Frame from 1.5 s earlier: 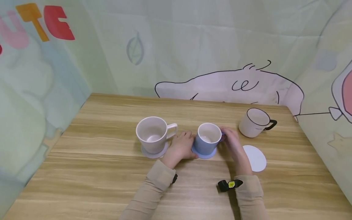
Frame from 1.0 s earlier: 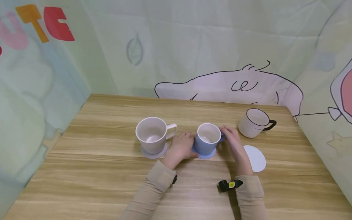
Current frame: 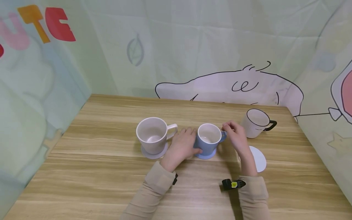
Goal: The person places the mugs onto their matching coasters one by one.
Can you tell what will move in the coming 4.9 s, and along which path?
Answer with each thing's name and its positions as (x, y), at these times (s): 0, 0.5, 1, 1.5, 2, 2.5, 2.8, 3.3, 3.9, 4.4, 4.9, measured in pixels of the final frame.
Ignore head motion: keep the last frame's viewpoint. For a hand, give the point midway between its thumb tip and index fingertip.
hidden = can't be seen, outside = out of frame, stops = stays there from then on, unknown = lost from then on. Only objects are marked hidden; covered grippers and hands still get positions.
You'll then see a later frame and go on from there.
left hand: (192, 139) (194, 137) (196, 136) (201, 136) (211, 138) (218, 139) (222, 138) (226, 139) (232, 143) (238, 148) (239, 150)
right hand: (216, 125) (219, 123) (222, 123) (226, 122) (229, 120) (238, 122) (245, 123) (252, 126) (265, 126) (269, 126) (277, 123)

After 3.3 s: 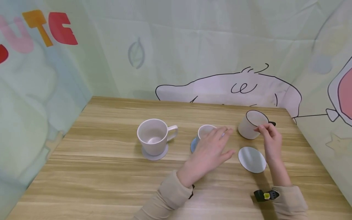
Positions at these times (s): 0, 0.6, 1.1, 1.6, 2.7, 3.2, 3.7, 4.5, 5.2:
left hand: (226, 140) (231, 143) (237, 148) (238, 151) (242, 153) (240, 156) stops
right hand: (251, 126) (264, 127) (268, 127) (276, 124) (271, 121) (269, 120) (265, 119) (261, 119) (261, 120)

